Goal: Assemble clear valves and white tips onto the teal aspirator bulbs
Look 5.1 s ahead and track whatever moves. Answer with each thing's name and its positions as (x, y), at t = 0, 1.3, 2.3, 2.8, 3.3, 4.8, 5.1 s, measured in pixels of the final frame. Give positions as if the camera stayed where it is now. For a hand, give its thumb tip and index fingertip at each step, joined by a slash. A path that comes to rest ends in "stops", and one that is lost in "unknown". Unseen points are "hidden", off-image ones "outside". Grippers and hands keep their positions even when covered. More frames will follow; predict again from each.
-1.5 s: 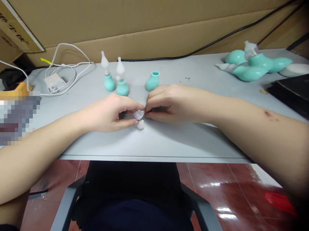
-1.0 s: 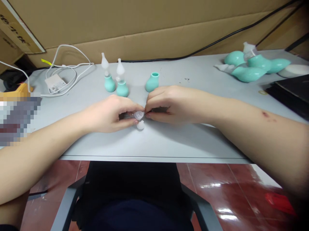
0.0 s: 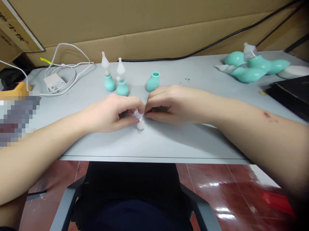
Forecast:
clear plastic valve: (138, 115) (136, 115) (134, 113) (129, 90) (112, 72) (124, 89) (132, 100)
left hand: (132, 116)/(137, 118) (129, 118)/(137, 117) (131, 116)/(127, 117) (136, 93)/(130, 85) (115, 67)/(117, 63) (135, 98)/(139, 80) (134, 113)/(144, 65)
right hand: (147, 112)/(146, 119) (151, 117)/(150, 122) (148, 101)/(175, 100) (150, 90)/(172, 94) (148, 92)/(168, 95) (149, 85)/(168, 88) (152, 92)/(148, 84)

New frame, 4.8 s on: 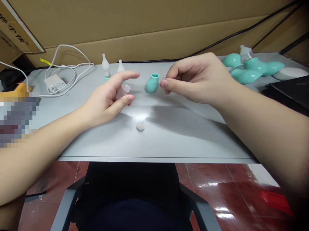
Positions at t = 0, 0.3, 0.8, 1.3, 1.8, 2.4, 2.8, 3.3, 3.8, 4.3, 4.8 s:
clear plastic valve: (124, 90) (132, 101) (138, 106) (160, 65) (150, 78) (137, 86) (145, 90) (147, 100) (149, 97) (147, 101) (152, 95)
teal aspirator bulb: (152, 84) (152, 84) (152, 84) (152, 84) (151, 88) (134, 99) (126, 99) (126, 102) (127, 103) stops
left hand: (136, 99)/(139, 81) (135, 114)/(144, 67) (139, 119)/(152, 75) (132, 111)/(147, 107) (133, 109)/(143, 100) (143, 107)/(142, 93) (140, 100)/(136, 102) (140, 107)/(135, 107) (139, 109)/(135, 108) (140, 110)/(137, 108) (140, 109)/(139, 108)
right hand: (149, 87)/(168, 89) (153, 94)/(148, 85) (142, 107)/(138, 106) (156, 68)/(161, 65) (148, 81)/(146, 76) (134, 89)/(139, 85) (138, 95)/(147, 88) (146, 107)/(146, 101) (144, 105)/(138, 96) (143, 109)/(137, 105) (142, 102)/(141, 99)

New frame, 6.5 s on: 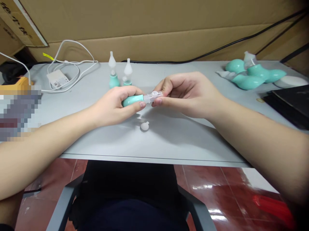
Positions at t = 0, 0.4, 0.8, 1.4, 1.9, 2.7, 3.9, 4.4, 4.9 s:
clear plastic valve: (153, 98) (152, 99) (150, 97) (149, 106) (149, 106) (149, 99) (140, 104) (141, 103) (143, 101)
teal aspirator bulb: (132, 101) (133, 103) (133, 101) (133, 109) (133, 110) (130, 102) (127, 106) stops
white aspirator tip: (144, 126) (144, 126) (144, 126) (144, 126) (144, 126) (144, 126) (145, 125) (153, 100) (155, 98)
left hand: (147, 104)/(144, 104) (146, 106)/(144, 107) (146, 103)/(143, 106) (145, 113)/(150, 115) (146, 116)/(151, 117) (147, 105)/(150, 105) (137, 109)/(140, 109) (142, 108)/(141, 110) (146, 107)/(144, 111)
right hand: (148, 109)/(164, 103) (144, 109)/(162, 105) (141, 109)/(159, 104) (148, 119)/(159, 111) (146, 120)/(158, 111) (151, 111)/(158, 104) (147, 127)/(140, 129) (146, 109)/(148, 99) (148, 108)/(148, 99)

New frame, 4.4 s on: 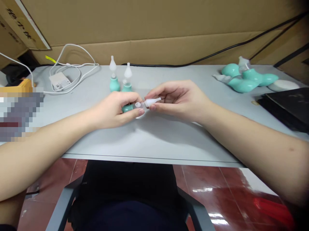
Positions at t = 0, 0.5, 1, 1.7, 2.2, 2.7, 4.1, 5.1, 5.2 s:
clear plastic valve: (140, 105) (142, 103) (140, 109) (140, 110) (138, 109) (133, 107) (160, 90) (154, 85) (155, 85)
teal aspirator bulb: (127, 108) (129, 107) (129, 112) (129, 113) (127, 111) (124, 108) (154, 99) (151, 96) (151, 96)
white aspirator tip: (152, 102) (154, 100) (149, 109) (150, 110) (148, 109) hidden (167, 82) (159, 75) (159, 75)
left hand: (142, 110)/(140, 112) (146, 108)/(143, 112) (142, 113)/(141, 118) (141, 113)/(143, 118) (142, 113)/(143, 117) (146, 113)/(148, 103) (134, 114)/(141, 111) (132, 117)/(139, 117) (132, 117)/(139, 117)
right hand: (145, 110)/(147, 101) (147, 110)/(147, 101) (143, 113)/(149, 112) (144, 113)/(152, 116) (141, 116)/(145, 113) unknown

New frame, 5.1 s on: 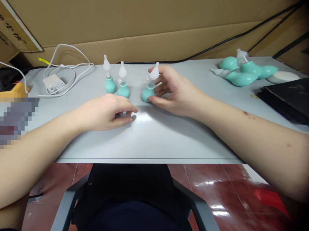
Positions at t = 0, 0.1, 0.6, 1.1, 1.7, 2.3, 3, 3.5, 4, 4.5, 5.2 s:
white tip with clear valve: (107, 67) (107, 67) (107, 67) (107, 67) (107, 67) (107, 67) (107, 67) (107, 67) (108, 67) (108, 68) (98, 58)
left hand: (129, 118)/(136, 116) (129, 118)/(136, 117) (128, 118)/(136, 117) (128, 119)/(136, 118) (128, 119)/(135, 118) (128, 118)/(135, 118) (125, 89)/(96, 104) (108, 60)/(95, 74) (114, 80)/(107, 54) (114, 78)/(111, 53) (115, 73)/(104, 50)
right hand: (147, 101)/(143, 76) (147, 102)/(144, 75) (148, 105)/(140, 79) (149, 101)/(141, 82) (148, 104)/(143, 86) (143, 103)/(143, 81) (156, 101)/(171, 102) (153, 106)/(169, 104) (153, 108)/(170, 105) (152, 108)/(169, 105) (150, 112)/(168, 109)

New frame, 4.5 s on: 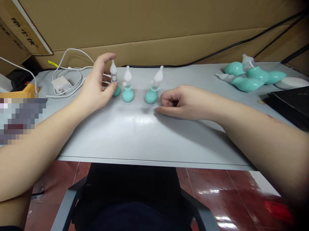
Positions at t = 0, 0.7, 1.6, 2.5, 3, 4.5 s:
teal aspirator bulb: (116, 90) (118, 93) (114, 110) (115, 120) (113, 125) (106, 98)
white tip with clear valve: (113, 71) (106, 63) (130, 105) (131, 103) (129, 113) (129, 109)
left hand: (119, 81)/(117, 58) (121, 77)/(112, 55) (122, 118)/(116, 115) (125, 129)/(115, 122) (118, 133)/(116, 130) (111, 106)/(116, 97)
right hand: (155, 111)/(173, 109) (153, 115)/(172, 112) (117, 108)/(123, 110) (104, 103)/(130, 108) (104, 113)/(131, 112) (107, 119)/(124, 114)

